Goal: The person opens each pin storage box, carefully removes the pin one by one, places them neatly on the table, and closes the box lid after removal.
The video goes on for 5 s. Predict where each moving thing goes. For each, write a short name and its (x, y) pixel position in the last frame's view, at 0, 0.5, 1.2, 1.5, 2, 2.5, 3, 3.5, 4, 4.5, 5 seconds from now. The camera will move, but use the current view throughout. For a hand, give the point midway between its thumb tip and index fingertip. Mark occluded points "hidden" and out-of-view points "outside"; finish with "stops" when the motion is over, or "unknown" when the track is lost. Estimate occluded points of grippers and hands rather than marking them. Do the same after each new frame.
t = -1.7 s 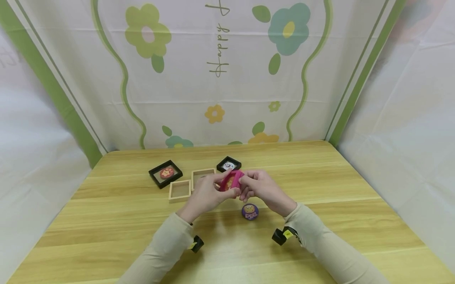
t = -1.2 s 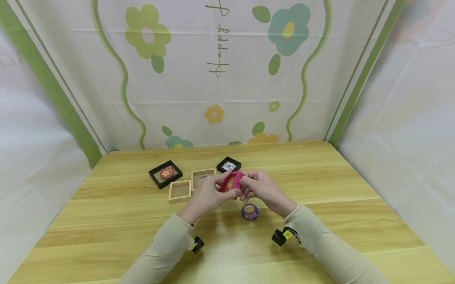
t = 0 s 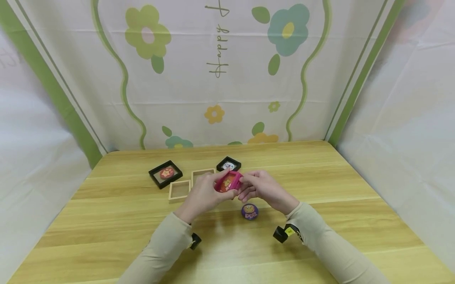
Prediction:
pink hinged pin box: (229, 182) (228, 183) (229, 184) (229, 182) (229, 180) (232, 173) (231, 173) (230, 174) (227, 176) stops
round orange pin: (227, 184) (226, 185) (227, 184) (227, 183) (228, 180) (231, 173) (231, 173) (230, 174) (227, 177) (225, 179) (223, 181)
left hand: (234, 181) (233, 183) (233, 183) (231, 182) (231, 180) (229, 174) (230, 173) (228, 169) (222, 164) stops

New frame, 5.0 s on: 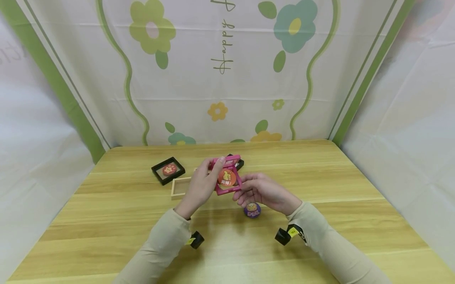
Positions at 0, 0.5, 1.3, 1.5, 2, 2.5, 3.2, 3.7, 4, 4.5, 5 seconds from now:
pink hinged pin box: (227, 174) (227, 175) (226, 175) (226, 176) (225, 176) (226, 176) (229, 179) (231, 181) stops
round orange pin: (226, 178) (226, 179) (225, 181) (224, 181) (225, 181) (225, 182) (228, 185) (231, 186) (232, 187) stops
left hand: (222, 160) (222, 161) (220, 160) (220, 160) (220, 161) (220, 161) (223, 164) (227, 166) stops

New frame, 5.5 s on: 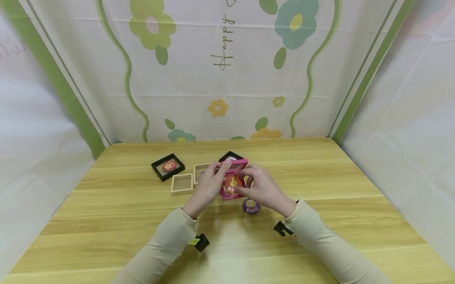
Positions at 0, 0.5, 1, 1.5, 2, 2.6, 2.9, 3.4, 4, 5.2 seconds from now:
pink hinged pin box: (233, 179) (233, 179) (234, 179) (232, 178) (230, 176) (227, 174) (226, 174) (223, 171) stops
round orange pin: (233, 185) (233, 185) (234, 186) (232, 185) (235, 184) (235, 185) (235, 188) (235, 197) (235, 205) (235, 206)
left hand: (229, 165) (229, 165) (229, 165) (227, 163) (225, 162) (222, 160) (221, 159) (217, 157) stops
right hand: (233, 185) (234, 187) (236, 186) (237, 184) (238, 182) (238, 183) (238, 186) (237, 195) (237, 204) (236, 204)

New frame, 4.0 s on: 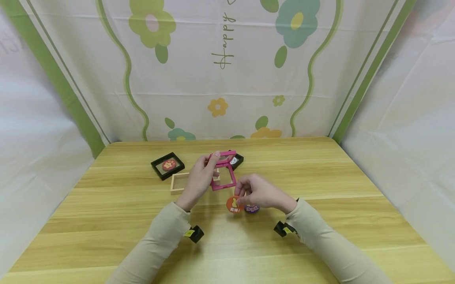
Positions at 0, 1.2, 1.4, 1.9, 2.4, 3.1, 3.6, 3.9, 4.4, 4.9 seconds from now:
pink hinged pin box: (223, 170) (222, 169) (222, 169) (221, 169) (221, 168) (221, 168) (220, 168) (217, 167) (181, 169) (156, 179)
left hand: (217, 155) (216, 154) (215, 154) (215, 153) (215, 154) (215, 153) (213, 152) (209, 151) (172, 153) (148, 163)
right hand: (237, 203) (236, 203) (235, 202) (235, 201) (235, 201) (236, 198) (241, 193) stops

